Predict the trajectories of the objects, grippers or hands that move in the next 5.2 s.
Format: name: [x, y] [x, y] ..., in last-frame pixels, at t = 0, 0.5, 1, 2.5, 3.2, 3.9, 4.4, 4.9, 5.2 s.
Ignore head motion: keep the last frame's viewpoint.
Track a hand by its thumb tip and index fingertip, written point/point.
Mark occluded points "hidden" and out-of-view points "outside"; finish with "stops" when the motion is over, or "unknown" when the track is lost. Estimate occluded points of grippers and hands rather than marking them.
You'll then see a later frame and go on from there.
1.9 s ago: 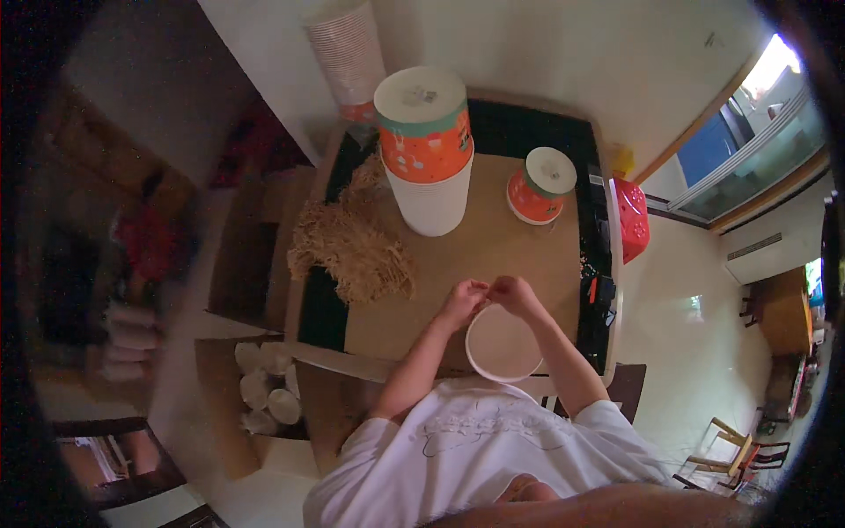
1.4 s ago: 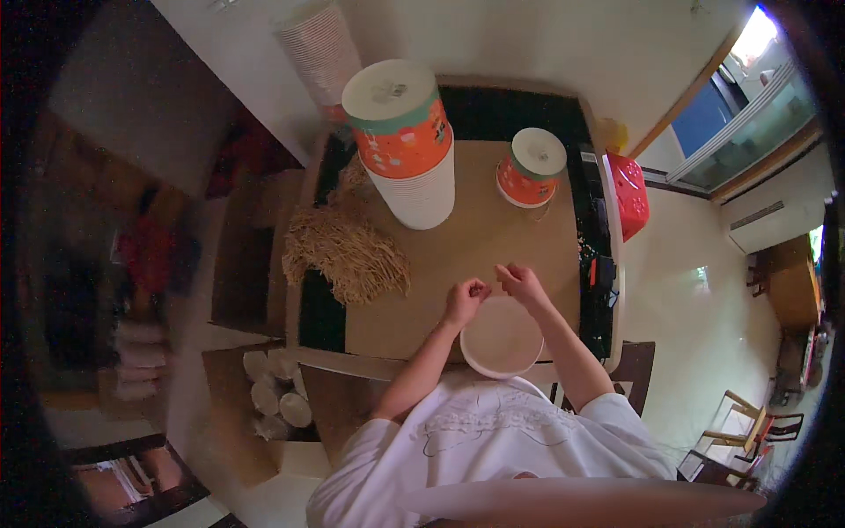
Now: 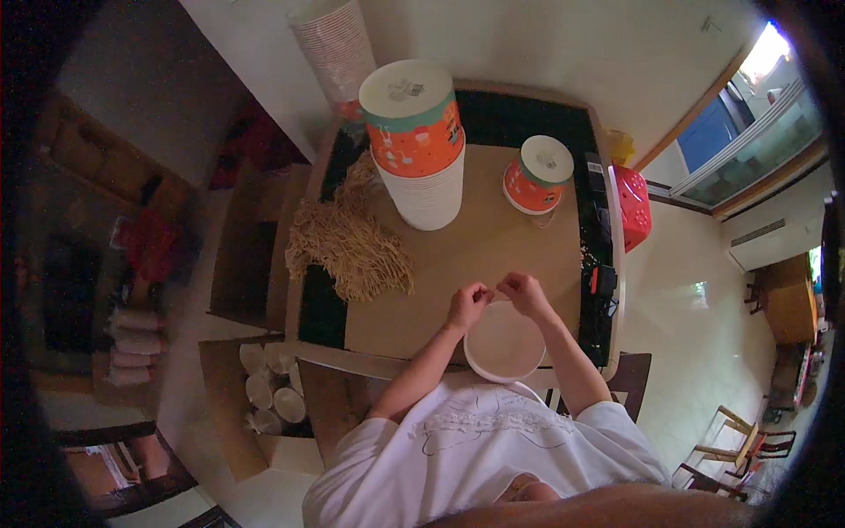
right hand: [501, 287]/[503, 288] [502, 285]/[503, 288] [499, 291]/[498, 291] [495, 297]/[494, 296] [495, 297]/[495, 296] [496, 301]/[496, 300] stops

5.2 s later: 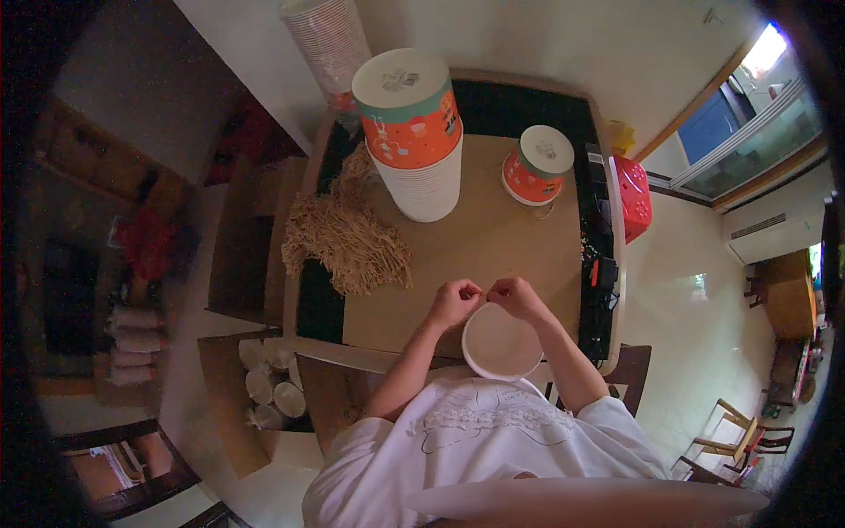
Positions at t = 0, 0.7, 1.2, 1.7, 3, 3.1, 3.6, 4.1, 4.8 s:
paper bucket with white interior: [503, 341] [503, 341] [503, 341] [502, 341] [510, 341] [512, 341] [508, 343] [510, 342] [476, 314]
tan twine string: [485, 294] [481, 288] [481, 288] [481, 287] [488, 294] [498, 300] [502, 296] [501, 293] [520, 291]
left hand: [478, 293]/[477, 291] [476, 289]/[479, 285] [475, 279]/[478, 281] [477, 277]/[476, 278] [476, 285]/[476, 283] [488, 288]/[489, 284] [499, 297]/[497, 294] [498, 293]/[497, 289] [516, 285]/[519, 278]
right hand: [490, 296]/[492, 297] [489, 291]/[489, 291] [489, 288]/[492, 292] [488, 290]/[491, 291] [501, 299]/[502, 303] [504, 299]/[505, 303] [509, 296]/[506, 296] [505, 295]/[503, 303] [515, 307]/[523, 304]

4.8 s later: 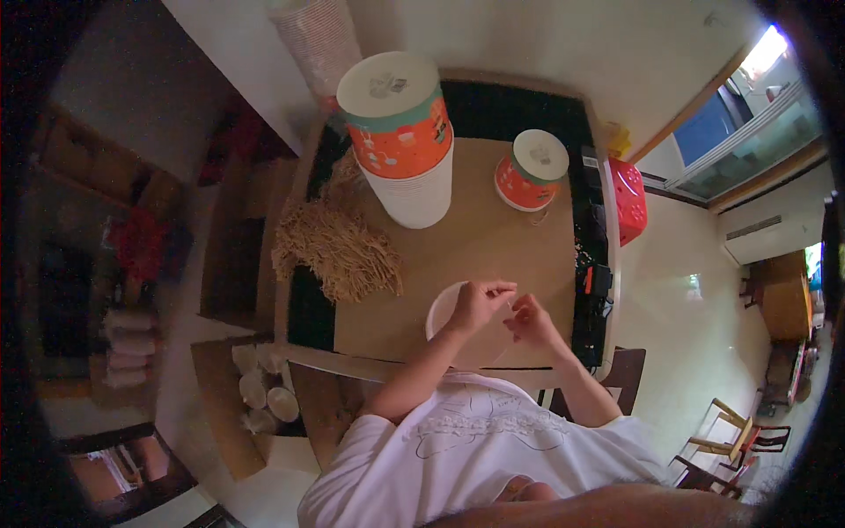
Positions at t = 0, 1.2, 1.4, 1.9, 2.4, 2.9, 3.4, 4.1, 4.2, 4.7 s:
paper bucket with white interior: [467, 323] [475, 340] stops
tan twine string: [512, 300] [506, 310] [467, 319] [452, 318] [444, 318] stops
left hand: [508, 294]/[512, 287] [475, 322]/[480, 320] [459, 313]/[466, 313] [448, 320]/[450, 318] [444, 319]/[444, 319] [438, 317]/[438, 317] [437, 316]/[432, 326] [439, 322]/[437, 324] [439, 323]/[437, 324] [424, 321]/[425, 316]
right hand: [507, 316]/[515, 313] [503, 301]/[500, 301] [472, 332]/[471, 332] [459, 326]/[459, 319] [450, 330]/[450, 309] [450, 322]/[450, 321] [450, 325]/[446, 323] [451, 327]/[451, 324] [450, 327]/[451, 325] [445, 323]/[447, 325]

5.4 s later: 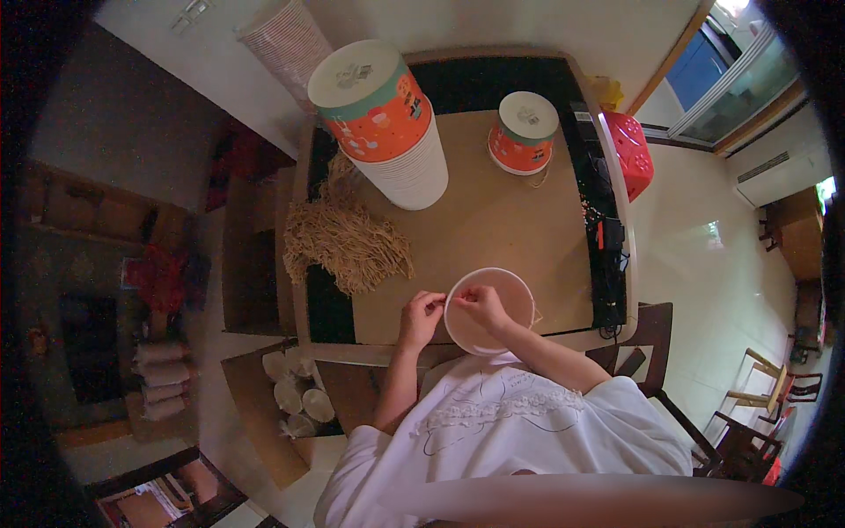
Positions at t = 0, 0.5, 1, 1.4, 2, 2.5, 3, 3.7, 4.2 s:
paper bucket with white interior: [490, 312] [511, 304] [524, 300] [528, 304] [504, 314] [496, 316] stops
tan twine string: [450, 300] [468, 294] [471, 279] [486, 264] [490, 272] [500, 275] [489, 268] stops
left hand: [440, 307]/[443, 296] [464, 290]/[466, 288] [474, 269]/[478, 272] [483, 258]/[486, 261] [482, 275]/[480, 272] [496, 282]/[498, 278] [485, 268]/[486, 265] [478, 270]/[479, 268] [465, 271]/[469, 271]
right hand: [455, 301]/[457, 301] [471, 318]/[469, 307] [467, 279]/[468, 266] [493, 264]/[495, 260] [502, 268]/[502, 266] [500, 276]/[499, 271] [496, 272]/[496, 271] [494, 261]/[494, 263] [493, 258]/[492, 261]

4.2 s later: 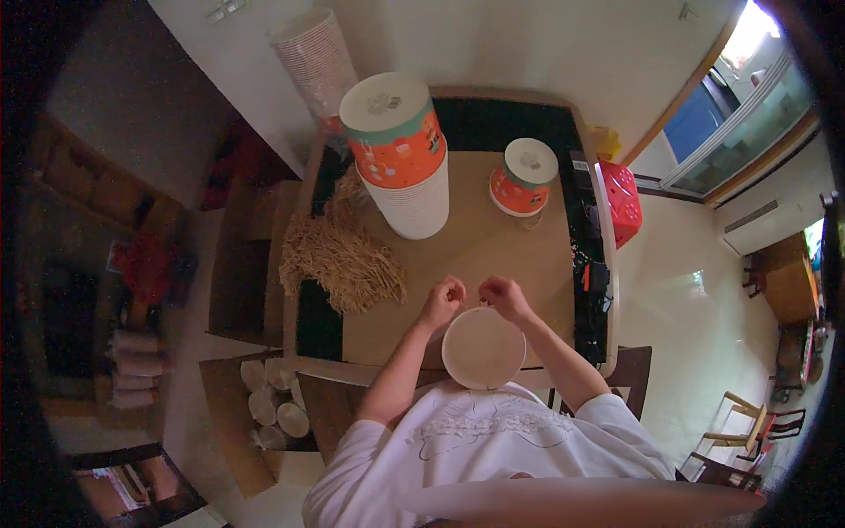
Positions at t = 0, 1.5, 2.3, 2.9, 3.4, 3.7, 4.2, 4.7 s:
left hand: [456, 302]/[461, 302] [482, 299]/[482, 289] [477, 302]/[474, 306] [466, 299]/[466, 298] [479, 307]/[483, 301] [479, 308]/[481, 303] [474, 296]/[478, 300] [478, 294]/[478, 297]

